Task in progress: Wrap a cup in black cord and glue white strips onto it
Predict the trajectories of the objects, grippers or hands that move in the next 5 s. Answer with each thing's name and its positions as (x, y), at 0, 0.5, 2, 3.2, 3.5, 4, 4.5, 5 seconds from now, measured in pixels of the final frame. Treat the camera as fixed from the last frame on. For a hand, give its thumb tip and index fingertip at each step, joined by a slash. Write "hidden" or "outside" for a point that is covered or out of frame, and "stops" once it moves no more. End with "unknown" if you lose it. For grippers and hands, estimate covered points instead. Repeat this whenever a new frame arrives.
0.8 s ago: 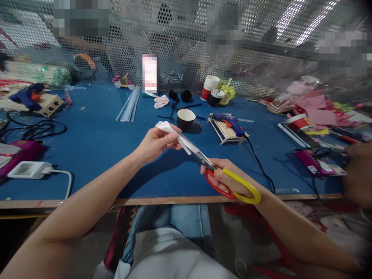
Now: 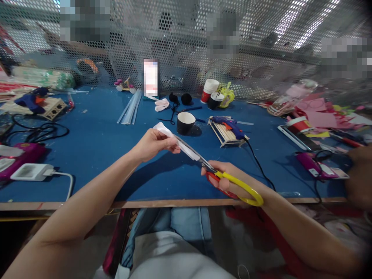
scissors with red and yellow handles: (215, 171) (214, 172) (212, 169) (212, 169) (212, 169) (212, 169) (208, 160) (211, 157)
white strip: (176, 139) (173, 134) (168, 135) (176, 145) (177, 146) (185, 141) (172, 137) (169, 133)
left hand: (178, 141)/(178, 144) (175, 132)/(177, 131) (169, 127)/(169, 127) (181, 140)/(177, 141) (181, 139)/(175, 142) (189, 153)/(184, 154) (173, 130)/(169, 136) (169, 125)/(167, 130)
right hand: (211, 184)/(205, 177) (208, 181)/(203, 177) (178, 156)/(184, 161) (176, 150)/(176, 154) (174, 153)/(176, 156) (182, 143)/(182, 148) (214, 166)/(207, 153) (216, 168)/(210, 154)

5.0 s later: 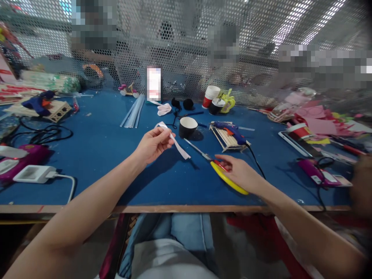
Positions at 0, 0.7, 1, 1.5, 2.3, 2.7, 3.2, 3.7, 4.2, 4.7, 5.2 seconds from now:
scissors with red and yellow handles: (214, 163) (215, 176) (218, 173) (218, 175) (213, 171) (205, 167) (203, 167) (204, 167) stops
left hand: (172, 130)/(170, 135) (170, 129)/(166, 134) (169, 128)/(166, 133) (169, 128)/(166, 133) (171, 130)/(167, 135) (173, 131)/(169, 136) (174, 132)/(170, 137) (175, 134)/(171, 138) (176, 136)/(172, 139) (178, 139)/(173, 142) (180, 142)/(180, 135)
right hand: (218, 173)/(212, 159) (208, 179)/(202, 179) (216, 178)/(206, 178) (213, 180)/(206, 179) (212, 173)/(202, 175) (211, 166)/(196, 172) (205, 164)/(196, 174) (213, 167)/(196, 172) (205, 160)/(198, 174) (202, 162)/(196, 172) (203, 164)/(199, 175)

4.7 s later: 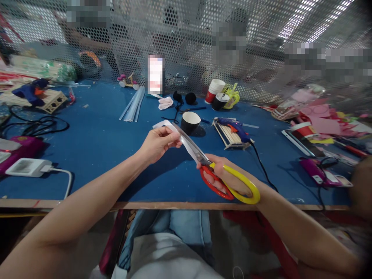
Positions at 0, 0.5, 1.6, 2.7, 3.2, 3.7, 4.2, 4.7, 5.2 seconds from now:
scissors with red and yellow handles: (210, 164) (212, 166) (212, 171) (216, 172) (218, 170) (218, 167) (215, 172) (215, 175) (217, 177)
left hand: (181, 134)/(175, 137) (183, 137)/(182, 130) (182, 132)/(181, 135) (185, 136)/(180, 138) (187, 139)/(182, 141) (185, 140)/(182, 144) (188, 143)/(187, 139) (183, 131)/(183, 144) (186, 136)/(185, 137)
right hand: (206, 160)/(199, 169) (208, 162)/(202, 172) (209, 171)/(204, 178) (213, 181)/(204, 176) (209, 176)/(204, 176) (209, 175)/(205, 173) (207, 176)/(204, 177) (214, 176)/(204, 182) (213, 176)/(204, 182)

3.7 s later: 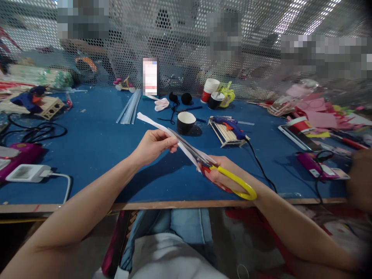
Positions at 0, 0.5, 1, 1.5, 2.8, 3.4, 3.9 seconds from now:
scissors with red and yellow handles: (212, 164) (210, 169) (209, 173) (211, 174) stops
white strip: (171, 135) (173, 134) (171, 134) (173, 134) (171, 134) (163, 127) (162, 126)
left hand: (179, 140)/(177, 143) (182, 142)/(181, 138) (176, 131)/(177, 144) (179, 136)/(179, 137) (174, 129)/(177, 141) (169, 126)/(162, 129) (164, 121)/(163, 122)
right hand: (203, 172)/(201, 171) (201, 174)/(199, 175) (207, 173)/(200, 180) (207, 173)/(200, 181) (211, 181)/(203, 178) (211, 174)/(202, 179) (210, 181)/(200, 180)

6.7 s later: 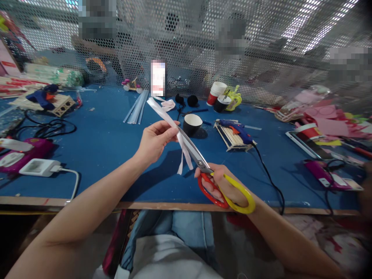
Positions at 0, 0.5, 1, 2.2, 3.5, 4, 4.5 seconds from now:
scissors with red and yellow handles: (209, 171) (212, 171) (215, 172) stops
white strip: (175, 128) (175, 129) (175, 130) (173, 134) stops
left hand: (179, 129)/(178, 125) (180, 132)/(179, 126) (182, 134)/(178, 133) (180, 142)/(176, 142) stops
right hand: (217, 170)/(197, 176) (228, 178)/(200, 175) (218, 180)/(203, 176) (209, 182)/(203, 179) (215, 184)/(204, 181) (210, 189)/(204, 178) (208, 185)/(203, 178)

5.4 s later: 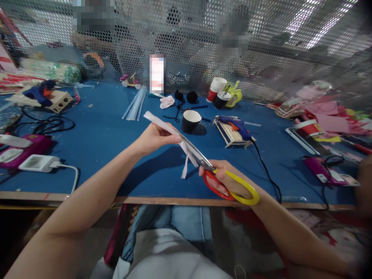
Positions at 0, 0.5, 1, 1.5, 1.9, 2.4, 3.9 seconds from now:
scissors with red and yellow handles: (212, 168) (214, 169) (213, 163) (204, 145) (210, 147) (207, 151) (208, 151)
white strip: (174, 133) (175, 129) (174, 120) (171, 110) (169, 112) (176, 117) (177, 118)
left hand: (182, 140)/(178, 139) (180, 132)/(180, 131) (180, 122)/(181, 122) (176, 108)/(176, 110) (175, 113)/(174, 115) (183, 121)/(181, 120) (184, 124)/(181, 121)
right hand: (207, 171)/(202, 175) (220, 169)/(202, 176) (213, 173)/(201, 166) (220, 149)/(192, 151) (218, 148)/(198, 153) (224, 149)/(194, 157) (213, 152)/(199, 159)

